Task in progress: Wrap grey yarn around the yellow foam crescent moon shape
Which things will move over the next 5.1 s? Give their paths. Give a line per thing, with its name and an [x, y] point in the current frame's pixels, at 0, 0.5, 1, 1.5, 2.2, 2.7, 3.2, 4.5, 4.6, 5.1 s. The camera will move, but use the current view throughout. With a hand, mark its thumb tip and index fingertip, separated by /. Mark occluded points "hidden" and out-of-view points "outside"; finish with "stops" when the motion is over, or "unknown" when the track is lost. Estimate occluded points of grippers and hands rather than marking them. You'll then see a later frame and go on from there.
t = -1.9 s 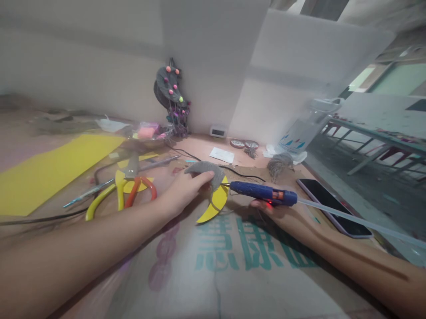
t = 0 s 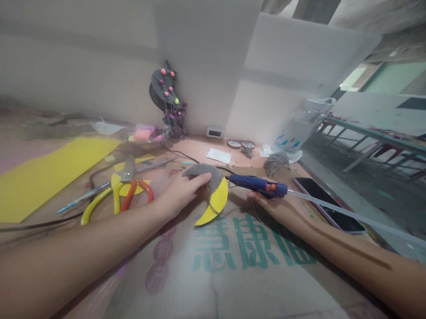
yellow foam crescent partly wrapped in grey yarn: [218, 188] [219, 188] [218, 186] [217, 182] [218, 185] [220, 188] [220, 190] [224, 194] stops
blue hot glue gun: [260, 185] [253, 146] [245, 147] [237, 147] stops
grey yarn strand: [236, 209] [236, 209] [236, 209] [236, 209] [233, 180] [232, 191] [231, 194] [239, 187] [240, 187] [233, 191]
left hand: [213, 174]/[211, 180] [214, 175]/[213, 181] [213, 174]/[209, 183] [211, 170]/[209, 180] [210, 172]/[207, 188] [213, 174]/[213, 187] [214, 177]/[212, 189] [220, 182]/[212, 195] [219, 180]/[211, 195] [222, 182]/[213, 197]
right hand: [248, 191]/[251, 191] [245, 153]/[245, 156] unknown

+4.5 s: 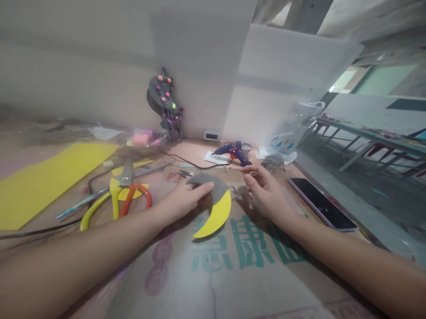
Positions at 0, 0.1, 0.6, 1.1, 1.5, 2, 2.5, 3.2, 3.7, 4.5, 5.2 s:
yellow foam crescent partly wrapped in grey yarn: [221, 196] [220, 195] [221, 195] [221, 193] [227, 183] [222, 193] [219, 196] [219, 199] [220, 199] [222, 204] [219, 197]
left hand: [216, 184]/[209, 197] [216, 182]/[208, 197] [218, 184]/[210, 199] [213, 179]/[208, 195] [213, 179]/[206, 189] [218, 182]/[210, 197] [216, 183]/[210, 197] [218, 186]/[217, 195] [218, 186]/[212, 201] [222, 191]/[223, 197] [216, 184]/[211, 197]
right hand: [244, 176]/[240, 176] [245, 176]/[244, 181] [226, 195]/[229, 205] [229, 194]/[231, 203] [235, 184]/[237, 193] [227, 194]/[230, 202] [232, 191]/[232, 180] [227, 195]/[229, 198] [237, 183]/[230, 182] [231, 192]/[231, 201] [232, 194]/[236, 203]

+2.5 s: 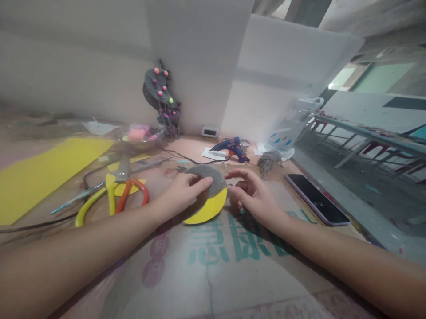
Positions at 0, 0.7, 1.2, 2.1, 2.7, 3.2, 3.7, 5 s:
grey yarn strand: [230, 185] [227, 189] [230, 187] [228, 188] [229, 186] [228, 187] [228, 185] [225, 194]
left hand: [213, 178]/[208, 193] [215, 182]/[215, 191] [215, 182]/[210, 196] [219, 187]/[220, 192] [213, 179]/[208, 193] [217, 183]/[218, 187] [215, 179]/[208, 194] [217, 186]/[207, 197]
right hand: [229, 187]/[229, 176] [225, 190]/[226, 193] [234, 179]/[228, 178] [228, 188]/[229, 197] [229, 189]/[233, 198] [226, 189]/[229, 201] [230, 182]/[238, 202] [218, 202]/[217, 200]

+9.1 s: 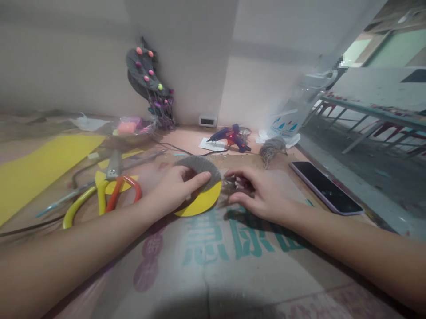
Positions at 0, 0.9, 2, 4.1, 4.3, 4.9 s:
right hand: [227, 195]/[225, 179] [235, 183]/[226, 176] [236, 181]/[228, 175] [235, 183]/[225, 178] stops

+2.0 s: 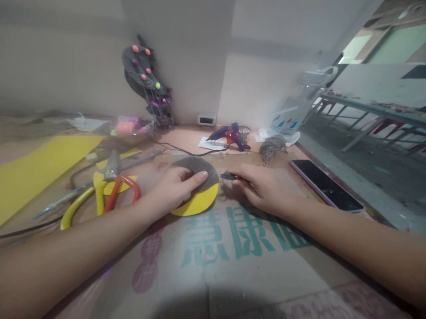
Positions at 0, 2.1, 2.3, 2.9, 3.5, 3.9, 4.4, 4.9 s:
small dark thread snips: [230, 176] [228, 179] [230, 177] [227, 180] [226, 182] stops

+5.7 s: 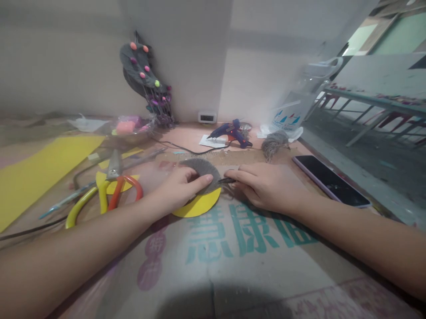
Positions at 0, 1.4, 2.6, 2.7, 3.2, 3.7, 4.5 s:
small dark thread snips: [228, 181] [244, 175] [240, 177] [239, 175] [234, 169] [230, 175] [230, 176]
grey yarn strand: [226, 190] [226, 180] [225, 183] [225, 181] hidden hidden hidden
right hand: [236, 184]/[228, 177] [226, 177]/[226, 185] [221, 185]/[224, 191] [223, 180]/[225, 188] [237, 175]/[229, 166] [235, 179]/[225, 171] [235, 180]/[225, 173]

